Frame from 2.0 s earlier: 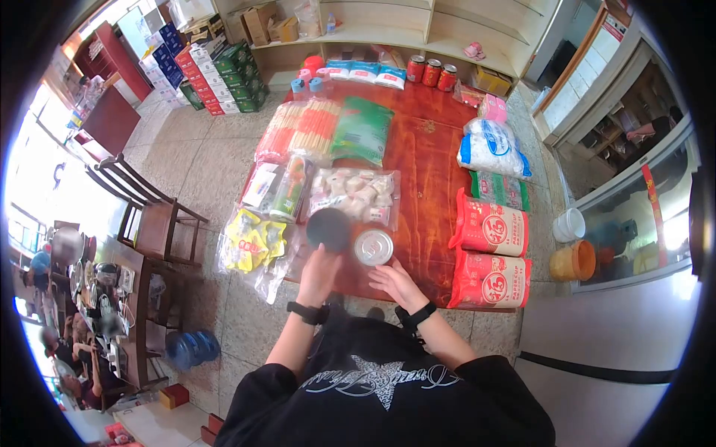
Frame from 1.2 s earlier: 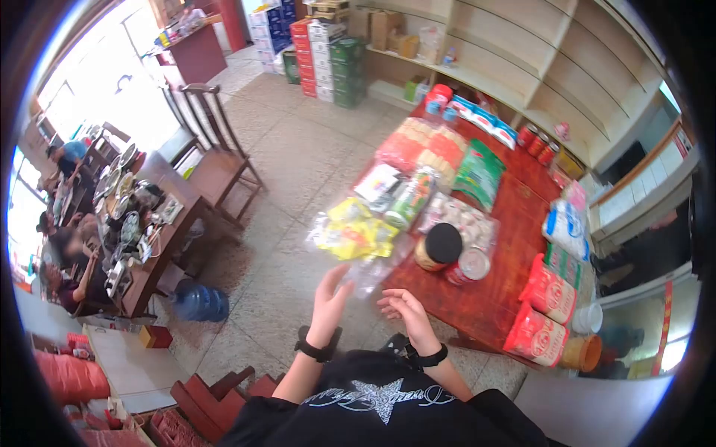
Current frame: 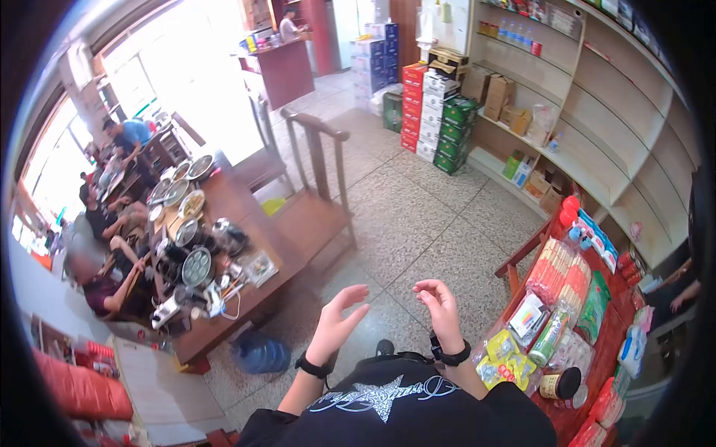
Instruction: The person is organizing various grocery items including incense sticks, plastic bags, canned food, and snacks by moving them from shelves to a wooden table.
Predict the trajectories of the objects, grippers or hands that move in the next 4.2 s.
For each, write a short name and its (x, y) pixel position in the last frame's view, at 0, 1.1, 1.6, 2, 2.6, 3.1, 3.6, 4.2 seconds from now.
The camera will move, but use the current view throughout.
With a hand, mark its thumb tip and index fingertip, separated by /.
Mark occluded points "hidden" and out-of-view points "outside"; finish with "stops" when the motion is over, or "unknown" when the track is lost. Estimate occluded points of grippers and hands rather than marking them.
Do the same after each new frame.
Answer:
left hand: (367, 305)/(364, 284) (397, 146)/(402, 139) (434, 119)/(437, 116) (473, 105)/(473, 101) (483, 77)/(485, 74) (494, 75)/(496, 73) (513, 67)/(514, 64) (529, 46)/(529, 40)
right hand: (421, 290)/(418, 282) (424, 151)/(422, 150) (462, 126)/(461, 126) (499, 107)/(498, 107) (505, 86)/(507, 86) (519, 87)/(520, 86) (538, 74)/(540, 72) (534, 44)/(540, 42)

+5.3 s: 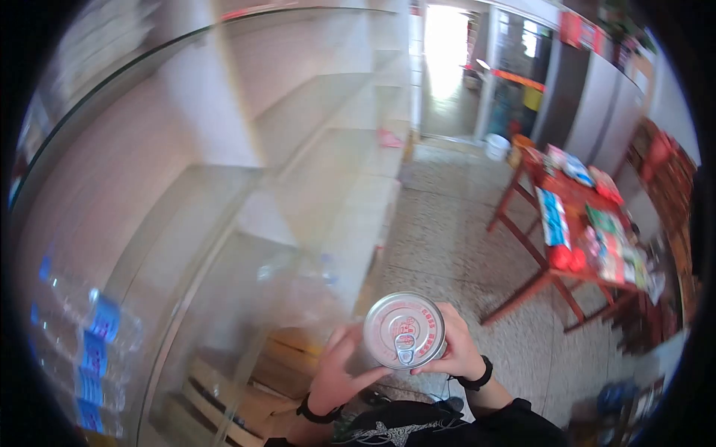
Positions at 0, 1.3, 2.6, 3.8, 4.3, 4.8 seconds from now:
red can with silver pull-tab lid: (404, 332) (650, 354) hidden (678, 248) (673, 230) (663, 215)
left hand: (389, 365)/(373, 323) (644, 353)/(654, 340) unknown
right hand: (409, 371)/(416, 306) (647, 360)/(655, 357) unknown

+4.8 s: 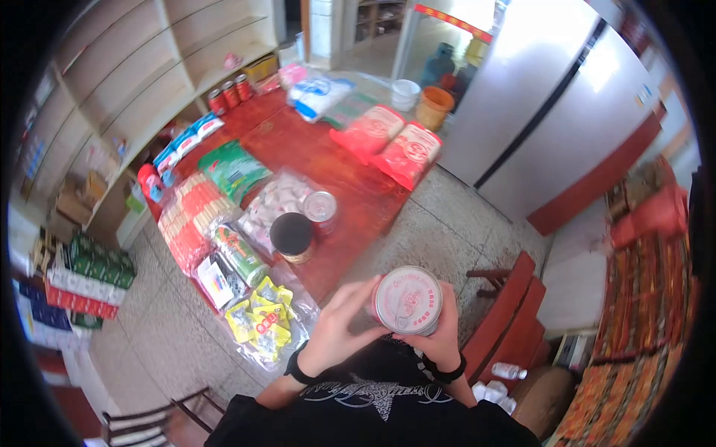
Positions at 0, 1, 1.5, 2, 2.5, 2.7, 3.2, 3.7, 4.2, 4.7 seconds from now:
red can with silver pull-tab lid: (406, 302) (368, 196) (377, 198) (377, 198) (377, 198) (377, 198) (377, 198) (377, 198) hidden hidden
left hand: (384, 326)/(377, 273) (386, 217)/(354, 209) (343, 374)/(318, 374) outside outside outside (145, 436)/(133, 428) (88, 387)/(79, 378) (66, 331)/(61, 322) (52, 270)/(48, 261)
right hand: (393, 329)/(422, 280) (368, 215)/(368, 187) (396, 251)/(389, 225) outside outside outside (144, 418)/(146, 414) (88, 362)/(84, 359) (65, 305)/(63, 293) unknown

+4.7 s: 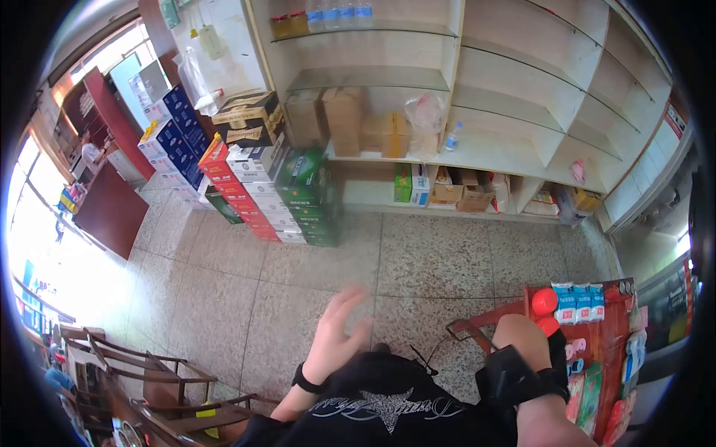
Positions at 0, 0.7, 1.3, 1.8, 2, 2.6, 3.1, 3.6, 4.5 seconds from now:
water bottle with blue cap: (364, 11) (364, 11) (364, 11) (364, 11) (363, 4) (371, 18) (363, 54) (373, 81) (492, 196)
left hand: (367, 320)/(366, 292) (308, 118)/(305, 96) (331, 47)/(329, 34) (362, 13)/(358, 7) (368, 16)/(359, 6) (361, 24)/(359, 13) (348, 54)/(354, 43) (358, 80)/(372, 69) (476, 177)/(506, 177)

